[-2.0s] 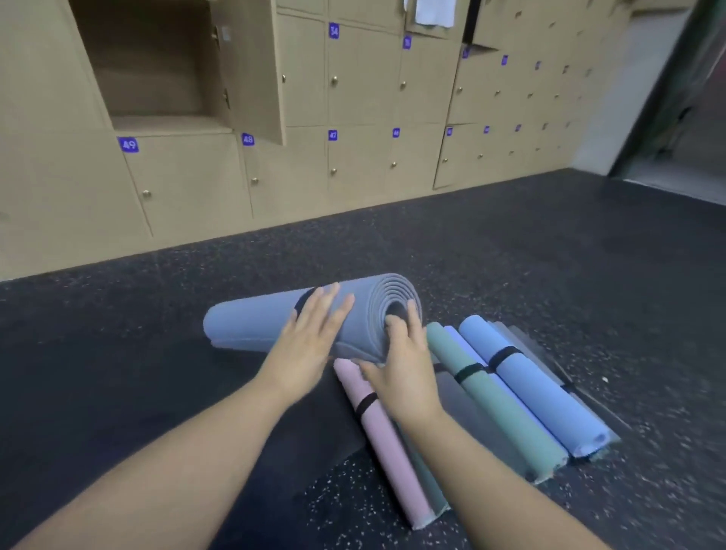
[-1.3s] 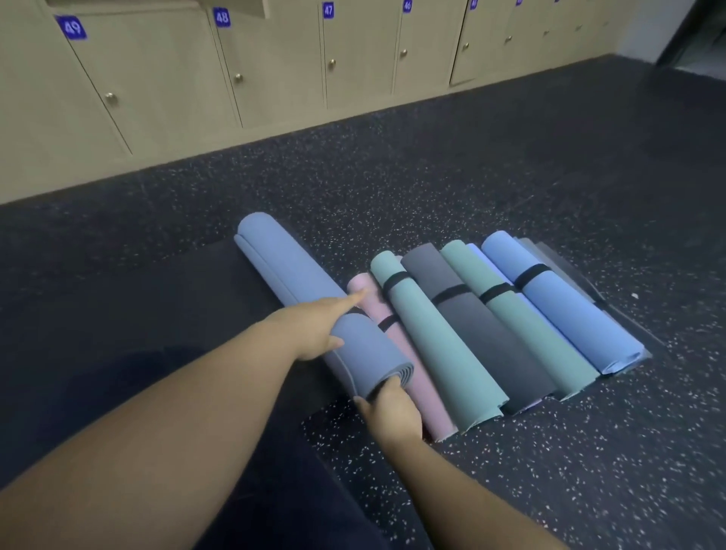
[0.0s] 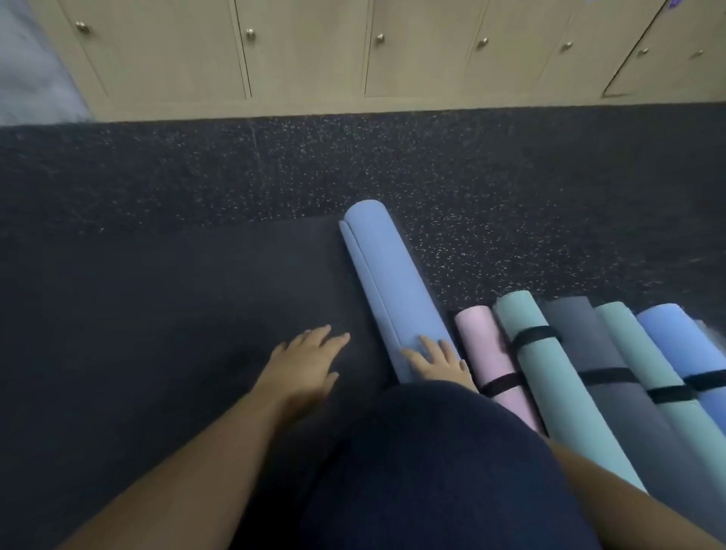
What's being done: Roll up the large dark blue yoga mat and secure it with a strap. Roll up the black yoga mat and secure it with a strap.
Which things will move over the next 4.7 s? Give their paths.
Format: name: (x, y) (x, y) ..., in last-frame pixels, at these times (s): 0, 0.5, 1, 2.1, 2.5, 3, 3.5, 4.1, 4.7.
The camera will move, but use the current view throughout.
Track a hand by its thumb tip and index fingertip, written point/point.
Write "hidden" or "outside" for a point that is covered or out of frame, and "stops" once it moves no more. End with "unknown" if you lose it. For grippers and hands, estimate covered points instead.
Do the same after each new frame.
large rolled blue yoga mat with strap: (408, 312) (405, 316) (411, 321) (416, 313) (414, 311) (375, 295) stops
black yoga mat: (125, 340) (125, 340) (125, 340) (166, 319) (159, 317) (19, 329) outside hidden hidden
left hand: (337, 366)/(347, 325) (362, 433)/(370, 388) (368, 469)/(379, 405) (205, 418)/(231, 392) (195, 407)/(210, 393) (105, 437)/(128, 416) outside outside outside
right hand: (397, 387)/(399, 349) (393, 388)/(393, 331) (399, 387)/(409, 323) (450, 361)/(432, 321) (406, 380)/(414, 328) (322, 352)/(302, 304) (84, 382)/(8, 280) outside outside

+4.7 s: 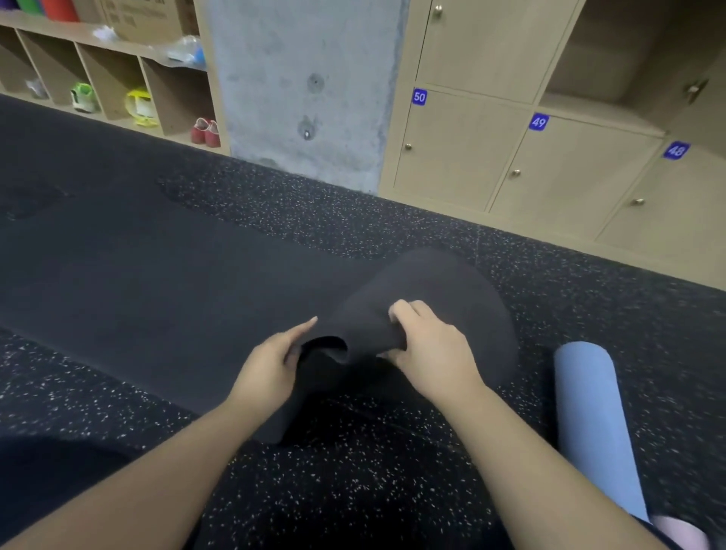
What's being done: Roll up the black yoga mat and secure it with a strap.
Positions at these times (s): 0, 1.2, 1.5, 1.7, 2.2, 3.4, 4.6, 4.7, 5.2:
black yoga mat: (238, 306) (217, 310) (214, 291) (211, 283) (199, 246) (275, 305) (258, 370) (258, 373) (258, 365)
left hand: (295, 343)/(314, 313) (268, 376)/(271, 362) (260, 339)/(268, 329) (267, 321)/(268, 310) (166, 202)/(182, 180) (347, 354)/(356, 330) (225, 477)/(245, 420) (222, 485)/(233, 429) (223, 482)/(238, 434)
right hand: (382, 349)/(391, 319) (407, 327)/(382, 306) (423, 322)/(417, 277) (430, 315)/(430, 261) (330, 259)/(315, 205) (430, 373)/(471, 286) (340, 482)/(330, 419) (339, 485)/(327, 422) (327, 499)/(298, 441)

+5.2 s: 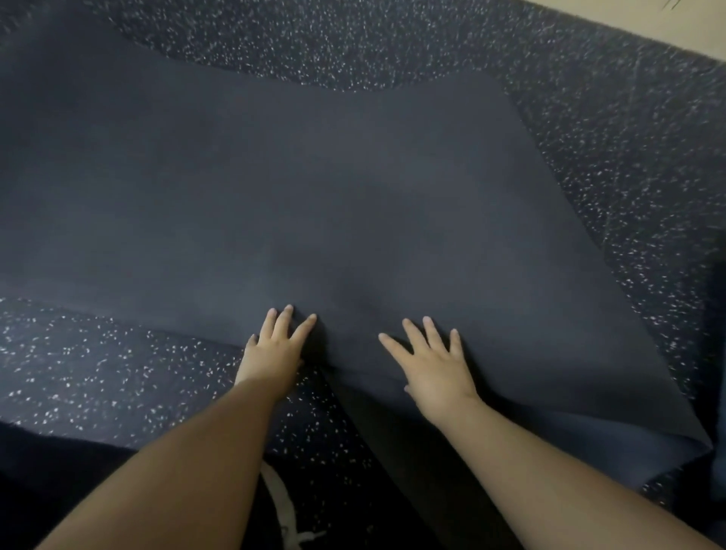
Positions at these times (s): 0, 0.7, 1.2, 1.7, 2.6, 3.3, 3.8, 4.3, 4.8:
black yoga mat: (329, 227) (336, 193) (414, 165) (612, 151) (544, 234) (520, 235) (520, 212) (546, 239) (548, 244)
left hand: (297, 355)/(309, 307) (235, 280)/(262, 231) (267, 178)/(272, 111) (503, 174)/(543, 133) (347, 277)/(337, 249) (354, 202)/(347, 191) (340, 195)/(337, 179) (368, 243)/(387, 210) (362, 269)/(373, 250)
right hand: (417, 387)/(384, 323) (450, 295)/(430, 247) (491, 292)/(504, 233) (509, 284)/(542, 222) (493, 378)/(520, 345) (454, 378)/(502, 339) (468, 369)/(506, 338) (539, 389)/(582, 378) (566, 390)/(621, 384)

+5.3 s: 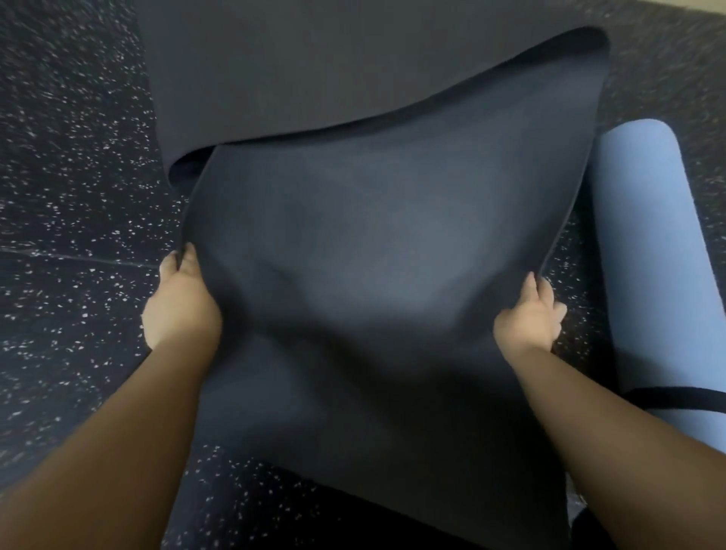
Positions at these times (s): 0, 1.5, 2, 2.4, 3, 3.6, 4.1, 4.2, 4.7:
black yoga mat: (386, 193) (242, 173) (243, 175) (249, 176) (259, 198) (255, 206) (272, 237) (272, 234) (283, 234)
left hand: (183, 301)/(178, 242) (260, 397)/(266, 377) (265, 379)/(251, 396) (270, 400)/(258, 389) (288, 387)/(275, 380) (287, 369)/(264, 386) (306, 440)/(277, 439) (308, 457)/(271, 442) (236, 480)/(201, 475)
right hand: (516, 309)/(534, 268) (377, 376)/(368, 349) (390, 353)/(395, 355) (384, 366)/(393, 357) (372, 374)/(393, 360) (371, 359)/(387, 357) (383, 429)/(416, 432) (377, 424)/(405, 417) (383, 415)/(413, 416)

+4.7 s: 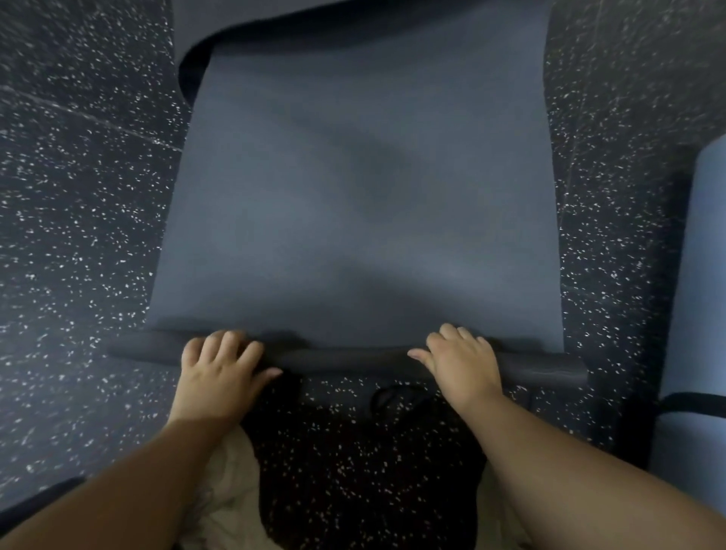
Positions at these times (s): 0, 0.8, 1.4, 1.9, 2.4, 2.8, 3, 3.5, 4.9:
black yoga mat: (365, 159) (363, 168) (357, 154) (358, 137) (357, 142) (363, 137) (361, 135) (361, 125) (394, 169)
left hand: (279, 357)/(250, 348) (293, 335)/(298, 319) (328, 324)/(310, 321) (330, 290)/(323, 288) (353, 318)/(346, 294) (358, 294)/(356, 273) (355, 290)/(347, 278) (360, 295)/(365, 244) (329, 377)/(339, 347)
right hand: (412, 351)/(440, 359) (426, 324)/(439, 330) (424, 327)/(438, 325) (409, 298)/(424, 288) (407, 291)/(420, 285) (403, 321)/(424, 291) (399, 305)/(420, 266) (407, 292)/(425, 252) (443, 367)/(455, 321)

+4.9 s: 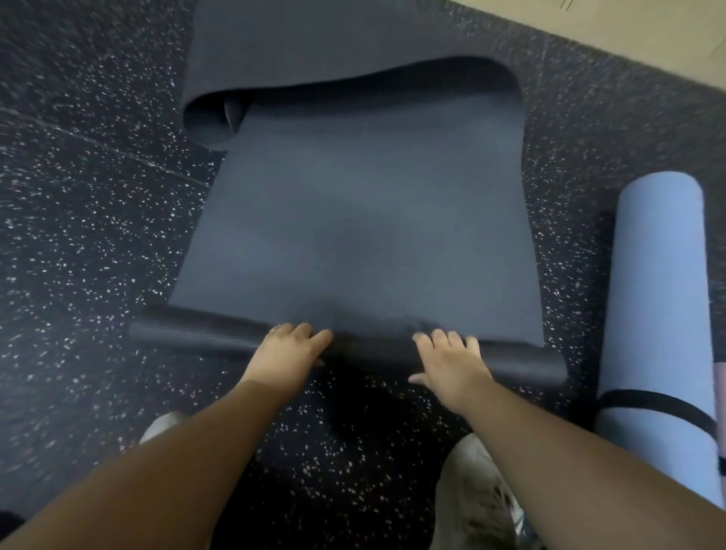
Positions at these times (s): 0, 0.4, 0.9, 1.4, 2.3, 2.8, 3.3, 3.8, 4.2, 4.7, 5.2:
black yoga mat: (363, 193) (354, 178) (356, 181) (367, 184) (379, 183) (381, 184) (381, 176) (384, 170) (397, 202) (399, 202) (402, 197)
left hand: (300, 380)/(310, 351) (321, 340)/(334, 312) (326, 325)/(335, 305) (326, 307)/(330, 295) (356, 359)/(354, 294) (375, 316)/(368, 265) (365, 322)/(369, 257) (363, 288)/(373, 244) (383, 331)/(384, 305) (387, 309)/(395, 289) (388, 293)/(379, 262)
right hand: (406, 370)/(418, 329) (421, 360)/(390, 306) (419, 349)/(406, 303) (425, 363)/(435, 325) (418, 318)/(431, 305) (414, 333)/(431, 287) (408, 312)/(427, 266) (425, 299)/(436, 267) (429, 337)/(445, 308) (437, 328)/(438, 309) (430, 364)/(428, 306)

